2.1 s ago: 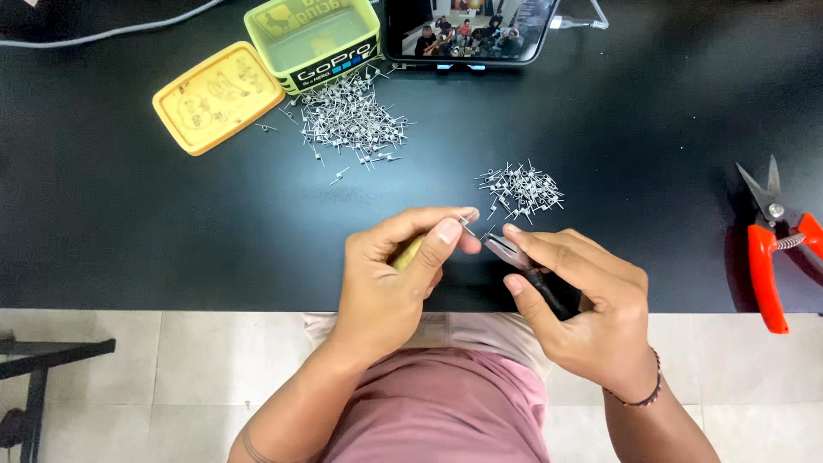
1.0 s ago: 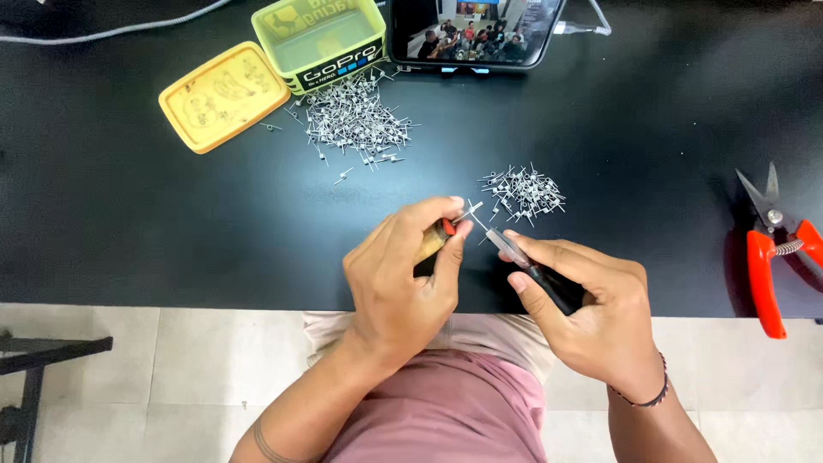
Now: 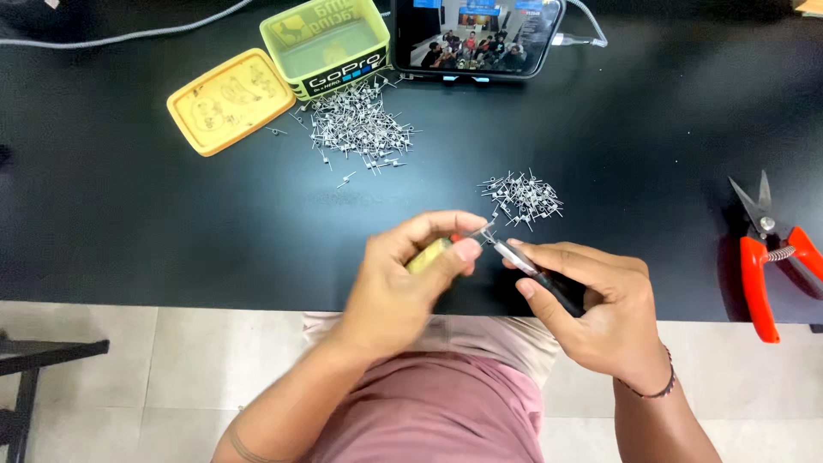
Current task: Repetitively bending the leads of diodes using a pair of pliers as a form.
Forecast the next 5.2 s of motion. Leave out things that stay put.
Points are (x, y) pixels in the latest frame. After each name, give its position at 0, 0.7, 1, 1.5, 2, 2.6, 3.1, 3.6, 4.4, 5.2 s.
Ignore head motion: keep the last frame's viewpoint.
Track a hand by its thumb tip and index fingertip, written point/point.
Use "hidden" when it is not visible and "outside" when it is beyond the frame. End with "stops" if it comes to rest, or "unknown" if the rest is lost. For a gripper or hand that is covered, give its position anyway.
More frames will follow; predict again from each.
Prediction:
black-handled pliers: (540, 275) (542, 277) (541, 274) (545, 278) (559, 265) (535, 253) (582, 257) (583, 258) (534, 274) (531, 274)
small yellow-handled screwdriver: (433, 253) (437, 258) (437, 263) (437, 253) (381, 226) (408, 245) (465, 277) (465, 274) (423, 251) (419, 253)
small silver diode with wire leads: hidden hidden hidden hidden hidden hidden (526, 249) (528, 248) (472, 223) (479, 231)
left hand: (473, 249)/(481, 228) (478, 252)/(483, 233) (477, 245)/(487, 233) (481, 239)/(490, 235) (404, 193)/(398, 142) (445, 239)/(436, 198) (510, 271)/(516, 247) (512, 268)/(518, 244) (465, 232)/(473, 224) (466, 235)/(477, 235)
right hand: (519, 282)/(513, 246) (520, 280)/(513, 250) (520, 277)/(516, 247) (525, 283)/(521, 245) (537, 263)/(536, 246) (509, 235)/(507, 239) (536, 245)/(532, 242) (538, 248)/(531, 253) (515, 283)/(512, 253) (506, 271)/(503, 232)

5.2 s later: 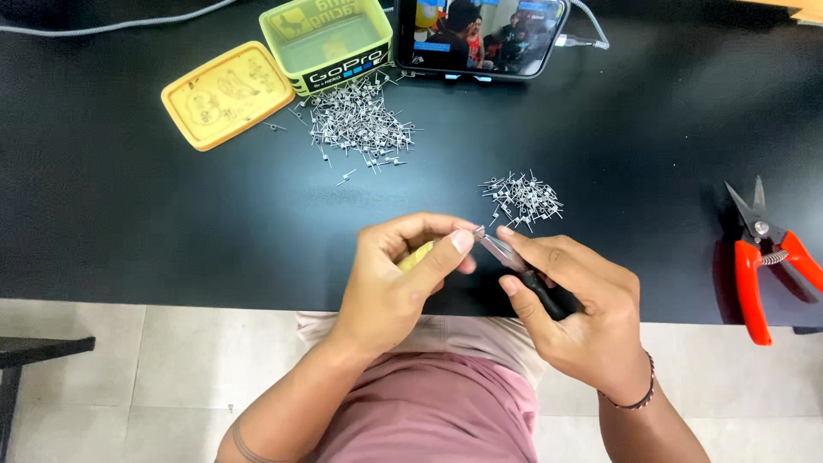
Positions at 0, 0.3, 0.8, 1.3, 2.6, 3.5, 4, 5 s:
black-handled pliers: (531, 277) (529, 276) (537, 277) (532, 275) (532, 273) (534, 274) (535, 275) (543, 241)
small yellow-handled screwdriver: (419, 255) (421, 255) (419, 255) (419, 255) (423, 249) (428, 254) (430, 258) (347, 213)
left hand: (466, 237)/(477, 236) (465, 233)/(458, 249) (462, 235)/(445, 212) (467, 244)/(471, 222) (454, 234)/(471, 227) (476, 243)/(477, 230) (470, 248)/(477, 230) (376, 194)/(330, 122)
right hand: (506, 274)/(504, 234) (505, 280)/(501, 239) (513, 280)/(515, 236) (504, 273)/(504, 234) (508, 275)/(505, 241) (513, 275)/(510, 242) (509, 276)/(508, 242) (524, 231)/(534, 241)

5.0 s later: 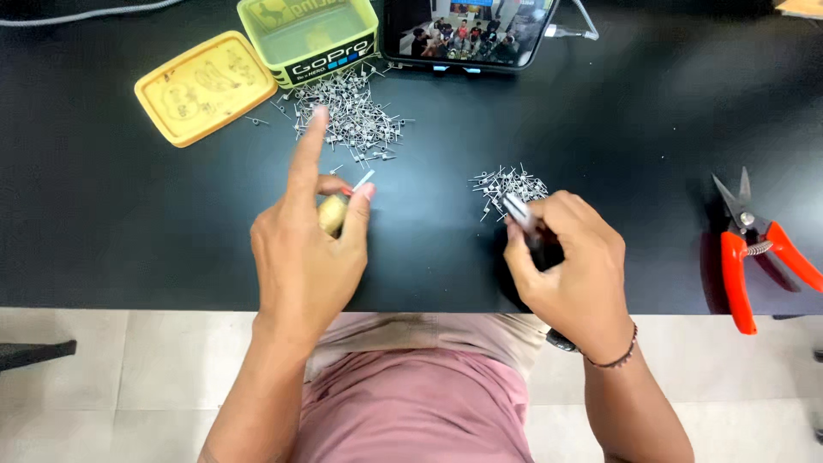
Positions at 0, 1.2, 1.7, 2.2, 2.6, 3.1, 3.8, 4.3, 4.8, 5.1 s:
black-handled pliers: (536, 234) (586, 260) (526, 269) (519, 274) (514, 271) (518, 273) (513, 266) (517, 264) stops
small yellow-handled screwdriver: (336, 210) (477, 278) (408, 255) (408, 256) (411, 253) (399, 250) (415, 251) (426, 242) (409, 247) (427, 249)
small silver diode with wire leads: hidden (524, 255) (461, 227) (466, 233) (459, 226) (453, 223) (460, 213) (461, 210) (464, 220) (467, 220)
left hand: (365, 189)/(315, 114) (504, 278)/(520, 244) (452, 238)/(457, 227) (454, 239)/(465, 232) (448, 227)/(443, 229) (442, 230)/(458, 217) (449, 227)/(455, 205) (445, 214)/(452, 207) (450, 237)/(457, 217) (459, 237)/(461, 215)
right hand: (516, 225)/(527, 235) (511, 263)/(537, 261) (503, 276)/(496, 228) (492, 278)/(494, 237) (490, 277)/(485, 236) (491, 274)/(493, 233) (491, 271)/(490, 231) (495, 271)/(494, 231) stops

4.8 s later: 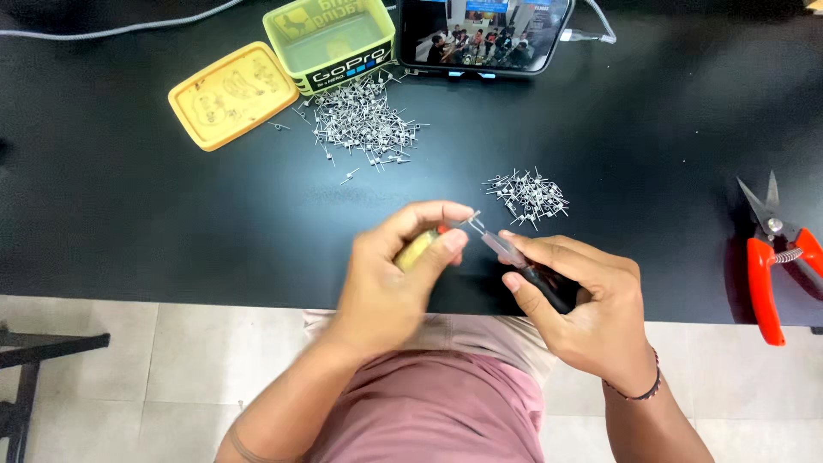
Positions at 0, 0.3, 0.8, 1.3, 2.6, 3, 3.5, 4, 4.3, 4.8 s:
black-handled pliers: (530, 269) (530, 269) (529, 268) (530, 276) (564, 242) (547, 237) (599, 259) (536, 268) (531, 269) (530, 274)
small yellow-handled screwdriver: (419, 247) (436, 249) (425, 254) (433, 277) (351, 218) (386, 234) (467, 288) (430, 259) (417, 259) (419, 256)
small silver diode with wire leads: hidden hidden hidden hidden hidden hidden (534, 240) (481, 234) (469, 227) (478, 234)
left hand: (460, 238)/(467, 219) (469, 238)/(469, 217) (471, 246)/(464, 218) (457, 247)/(474, 237) (381, 195)/(335, 128) (419, 218)/(407, 178) (508, 275)/(525, 240) (477, 244)/(465, 210) (460, 238)/(468, 228) (461, 237)/(477, 244)
right hand: (507, 275)/(504, 239) (507, 274)/(505, 238) (506, 274)/(503, 240) (505, 279)/(502, 247) (556, 236)/(552, 243) (531, 228)/(535, 230) (539, 243)/(546, 243) (513, 284)/(515, 248) (506, 271)/(506, 228) (504, 274)/(506, 236)

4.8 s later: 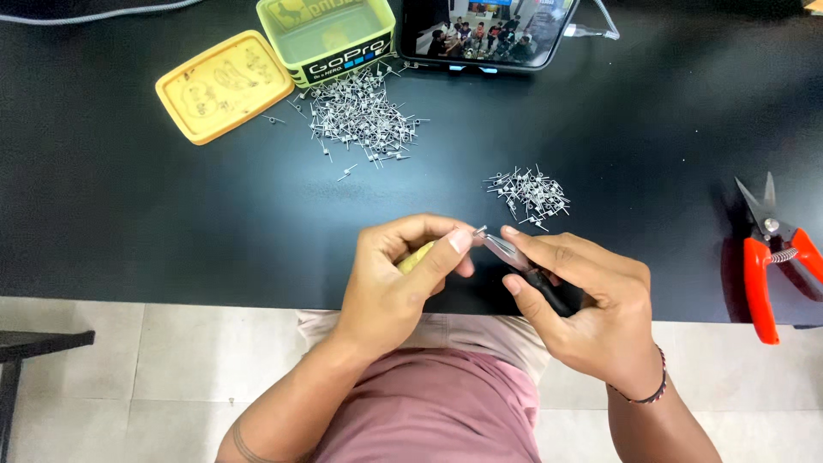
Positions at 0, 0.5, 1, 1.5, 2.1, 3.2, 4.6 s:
black-handled pliers: (532, 274) (542, 282) (535, 276) (532, 273) (533, 269) (539, 272) (566, 282)
small yellow-handled screwdriver: (419, 255) (424, 262) (415, 259) (421, 260) (441, 245) (434, 257) (428, 246)
small silver diode with wire leads: (480, 233) (487, 241) (472, 227) (477, 226) (477, 214) (489, 226) (479, 218)
left hand: (463, 236)/(479, 243) (472, 242)/(472, 241) (461, 241)/(476, 223) (470, 244)/(478, 224) (463, 221)/(471, 209) (484, 248)/(475, 217) (469, 223)/(477, 222)
right hand: (506, 274)/(508, 235) (516, 288)/(516, 241) (510, 273)/(511, 238) (507, 273)/(509, 236) (511, 276)/(512, 239) (517, 273)/(517, 238) (550, 272)/(548, 246)

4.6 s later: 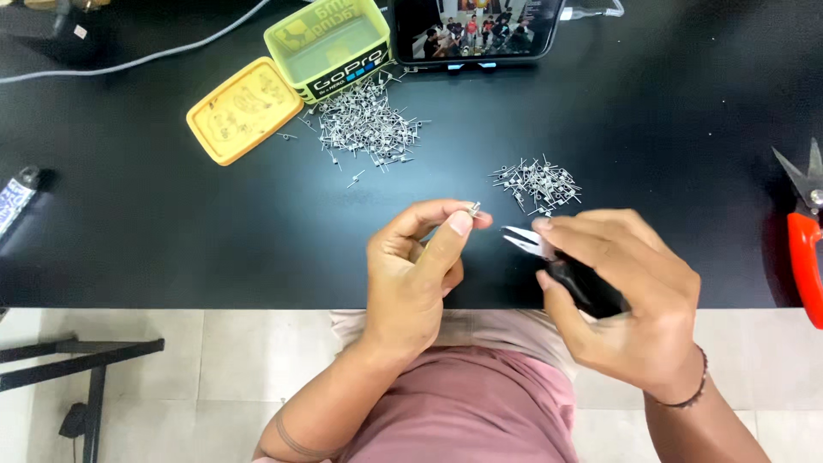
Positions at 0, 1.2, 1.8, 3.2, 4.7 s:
black-handled pliers: (563, 268) (586, 282) (573, 281) (564, 379) outside
small yellow-handled screwdriver: (426, 240) (428, 262) (440, 269) (438, 380) (286, 115)
small silver diode with wire leads: (473, 210) (476, 224) (490, 247) (472, 403) hidden
left hand: (462, 216)/(473, 214) (468, 239)/(466, 210) (478, 259)/(489, 242) (469, 396)/(482, 380) (361, 155)/(292, 85)
right hand: (548, 259)/(541, 233) (559, 275)/(559, 241) (539, 274)/(542, 240) (536, 386)/(532, 363) outside

